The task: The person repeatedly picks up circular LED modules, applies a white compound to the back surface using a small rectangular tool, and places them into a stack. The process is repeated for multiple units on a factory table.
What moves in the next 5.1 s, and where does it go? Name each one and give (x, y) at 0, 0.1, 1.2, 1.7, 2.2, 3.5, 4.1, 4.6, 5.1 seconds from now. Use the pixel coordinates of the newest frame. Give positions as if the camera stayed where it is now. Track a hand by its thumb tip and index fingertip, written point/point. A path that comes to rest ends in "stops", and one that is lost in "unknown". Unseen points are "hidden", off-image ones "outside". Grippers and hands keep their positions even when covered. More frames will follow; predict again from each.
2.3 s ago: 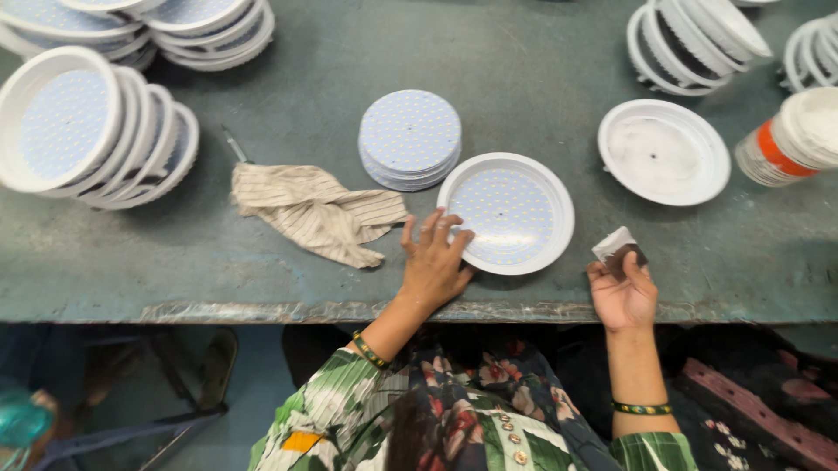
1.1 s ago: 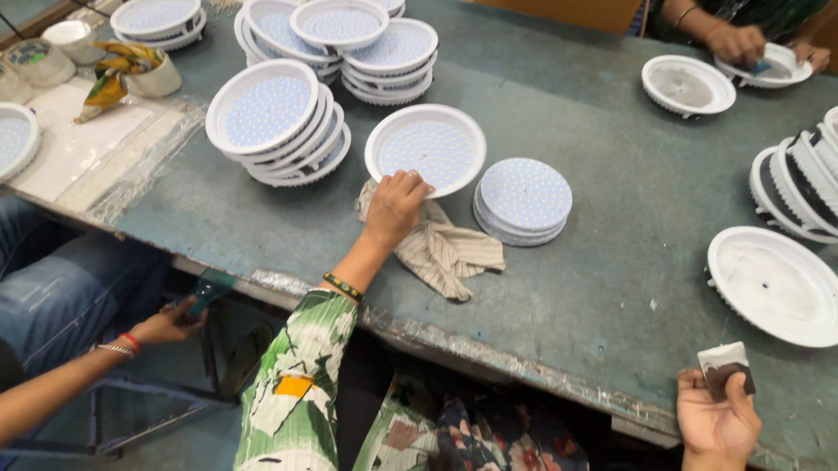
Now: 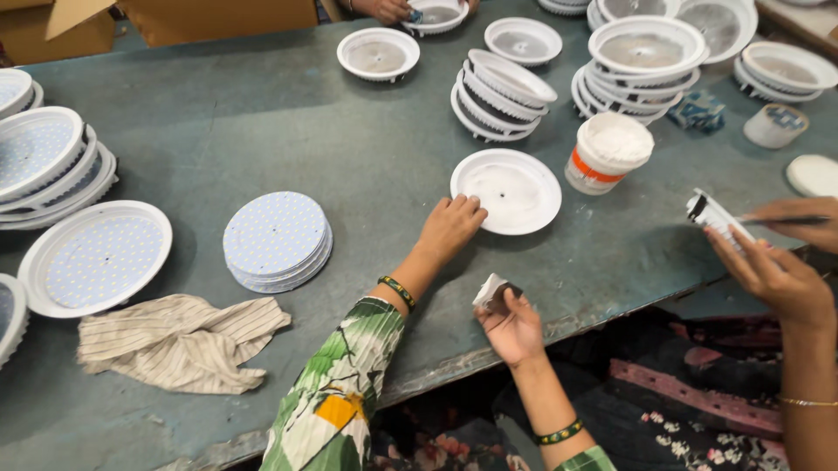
small rectangular scraper: (496, 293) (493, 296) (649, 124) (629, 128) (612, 132) (365, 268) (401, 243) (375, 262) (360, 251)
white round lamp housing: (505, 191) (503, 196) (398, 275) stops
round LED board: (275, 233) (275, 233) (275, 235) (179, 302) hidden (388, 291) (398, 275) (382, 264) (375, 265)
left hand: (476, 225)/(480, 214) (474, 224)/(477, 219) (272, 278)/(271, 246) (194, 307)/(175, 293) unknown
right hand: (511, 291)/(503, 284) (512, 294)/(503, 287) (650, 125)/(648, 115) (621, 129)/(621, 124) (613, 136)/(612, 129) (389, 289)/(369, 269) (415, 252)/(405, 239) (394, 272)/(377, 253) (376, 260)/(358, 244)

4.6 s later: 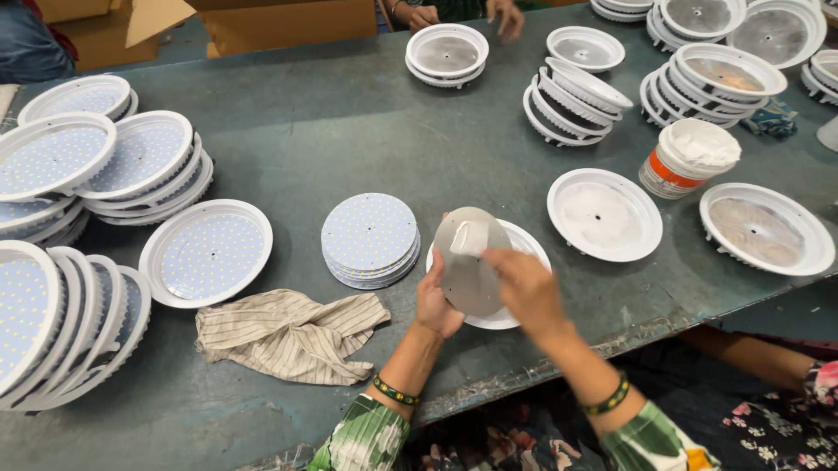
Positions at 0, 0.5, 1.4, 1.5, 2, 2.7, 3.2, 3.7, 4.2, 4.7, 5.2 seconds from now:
small rectangular scraper: (482, 256) (470, 246) (486, 268) (481, 281) (473, 235) (495, 272) (433, 280) (459, 235) (455, 254) (446, 303) (459, 259)
round LED board: (471, 260) (464, 261) (456, 264) stops
left hand: (435, 252)/(452, 224) (429, 251)/(445, 222) (414, 252)/(436, 224) (412, 253)/(431, 224) (418, 250)/(440, 224) (423, 252)/(442, 224) (406, 244)/(432, 218) (416, 242)/(437, 218) (412, 241)/(434, 215) (410, 243)/(434, 217) (417, 243)/(439, 217)
right hand: (500, 267)/(486, 247) (485, 254)/(471, 238) (501, 282)/(492, 269) (491, 293)/(484, 279) (497, 245)/(485, 235) (503, 282)/(493, 272) (454, 286)/(439, 275) (471, 245)/(465, 235) (472, 264)/(458, 252) (476, 308)/(455, 299) (476, 266)/(463, 255)

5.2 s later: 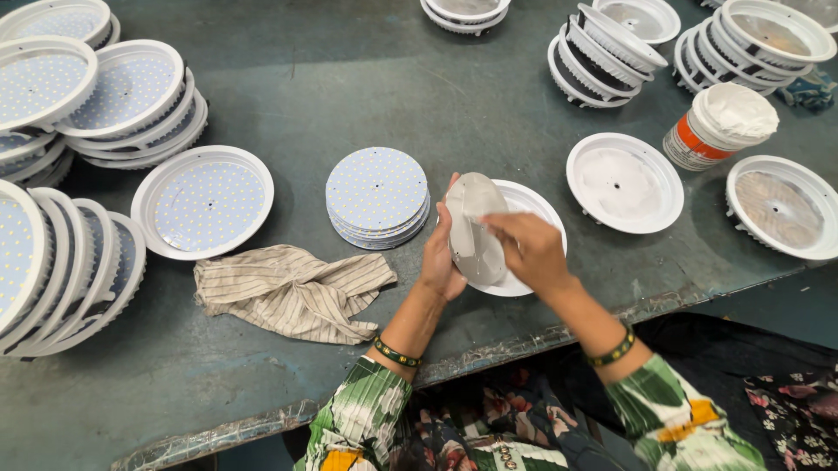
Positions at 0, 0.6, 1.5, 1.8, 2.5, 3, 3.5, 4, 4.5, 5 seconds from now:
small rectangular scraper: (481, 221) (488, 234) (638, 284) (639, 270) (625, 258) (625, 262) (674, 180) (620, 156) (758, 145) (758, 141)
white round lamp housing: (511, 238) (511, 238) (511, 238) (507, 236) (236, 207) (229, 201) stops
round LED board: (475, 229) (469, 227) (518, 236) (504, 240) (238, 209) (230, 204) stops
white round lamp housing: (625, 183) (625, 183) (625, 183) (625, 183) (625, 183) (625, 183) (625, 183) (612, 191) (608, 201) (608, 201)
round LED board: (376, 187) (376, 187) (376, 187) (376, 187) (376, 187) (376, 187) (440, 205) (406, 224) stops
left hand: (436, 203)/(459, 175) (421, 206)/(438, 177) (549, 299)/(548, 254) (515, 301)/(523, 272) (278, 251)/(274, 239) (356, 202)/(332, 165) (428, 253)/(437, 221) (369, 267)/(376, 244) stops
right hand: (497, 229)/(485, 217) (508, 245)/(497, 232) (649, 288)/(649, 277) (655, 266)/(650, 261) (639, 259)/(636, 252) (641, 262)/(636, 256) (679, 185)/(683, 176) (634, 149)/(634, 143) (766, 135)/(766, 136) (768, 131)/(769, 133)

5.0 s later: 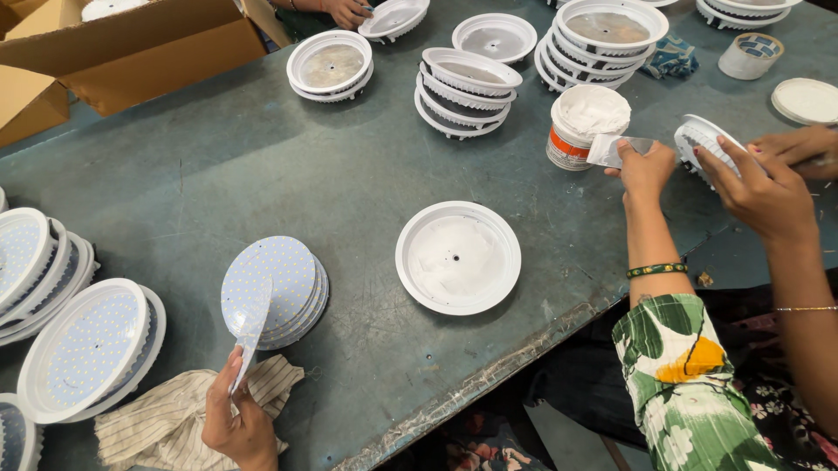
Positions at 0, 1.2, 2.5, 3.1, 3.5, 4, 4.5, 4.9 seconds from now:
small rectangular scraper: (618, 150) (615, 129) (593, 100) (611, 105) (608, 116) (620, 130) (497, 211) (410, 238)
round LED board: (251, 332) (251, 331) (215, 344) (291, 277) (381, 291) (385, 285) (365, 283) (368, 291)
left hand: (240, 384)/(234, 358) (240, 382)/(234, 358) (210, 386)/(204, 368) (247, 313)/(257, 304) (334, 291)/(354, 274) (339, 283)/(369, 263) (327, 285)/(358, 261) (341, 288)/(376, 268)
right hand: (622, 141)/(625, 141) (615, 123)/(622, 124) (587, 106)/(590, 98) (602, 112)/(601, 103) (602, 113)/(601, 106) (617, 118)/(622, 118) (504, 206)/(499, 202) (416, 240)/(414, 230)

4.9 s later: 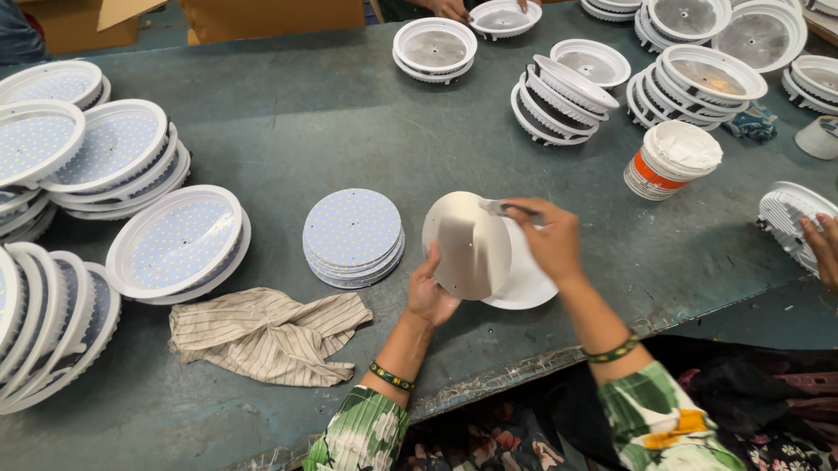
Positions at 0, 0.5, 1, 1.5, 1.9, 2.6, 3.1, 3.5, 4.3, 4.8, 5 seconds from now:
small rectangular scraper: (508, 209) (445, 257) (461, 233) (448, 233) (446, 241) (487, 267) (477, 304) (504, 254) (495, 238) (495, 286) (482, 306)
round LED board: (466, 246) (455, 246) (462, 251) (457, 257) (461, 264) (465, 263) (476, 261) (482, 262) (481, 264) (468, 254) (464, 255)
left hand: (431, 242)/(465, 232) (420, 243)/(457, 233) (430, 246)/(467, 238) (426, 243)/(433, 210) (422, 246)/(438, 217) (417, 239)/(441, 214) (431, 238)/(457, 213) (428, 238)/(458, 213) (432, 238)/(460, 213) (418, 242)/(438, 211) (416, 243)/(433, 212)
right hand: (515, 211)/(513, 202) (468, 262)/(460, 250) (486, 244)/(473, 227) (470, 241)/(462, 229) (467, 250)/(457, 238) (505, 272)/(492, 262) (507, 307)/(487, 297) (531, 281)/(512, 267) (516, 252)/(499, 241) (515, 299)/(499, 285) (514, 314)/(496, 300)

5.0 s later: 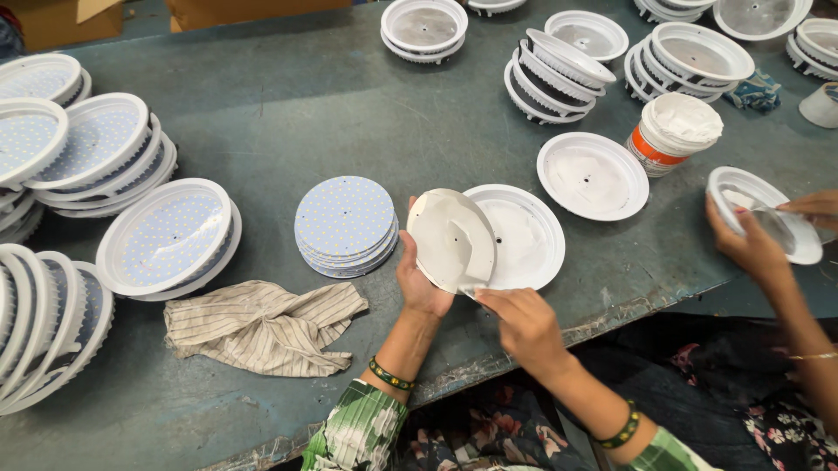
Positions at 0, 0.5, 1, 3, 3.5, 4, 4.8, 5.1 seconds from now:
small rectangular scraper: (471, 292) (479, 240) (477, 241) hidden hidden hidden (603, 253) (597, 254)
round LED board: (452, 241) (466, 247) (463, 248) hidden hidden (457, 230) (457, 189) (510, 213)
left hand: (402, 230)/(420, 197) (413, 228)/(439, 199) (414, 231)/(437, 200) unknown
right hand: (504, 299)/(485, 286) (503, 247)/(486, 240) (494, 255)/(482, 244) (423, 205)/(416, 200) (422, 217)/(412, 204) (460, 215)/(455, 211) (614, 253)/(610, 247) (612, 255)/(608, 251)

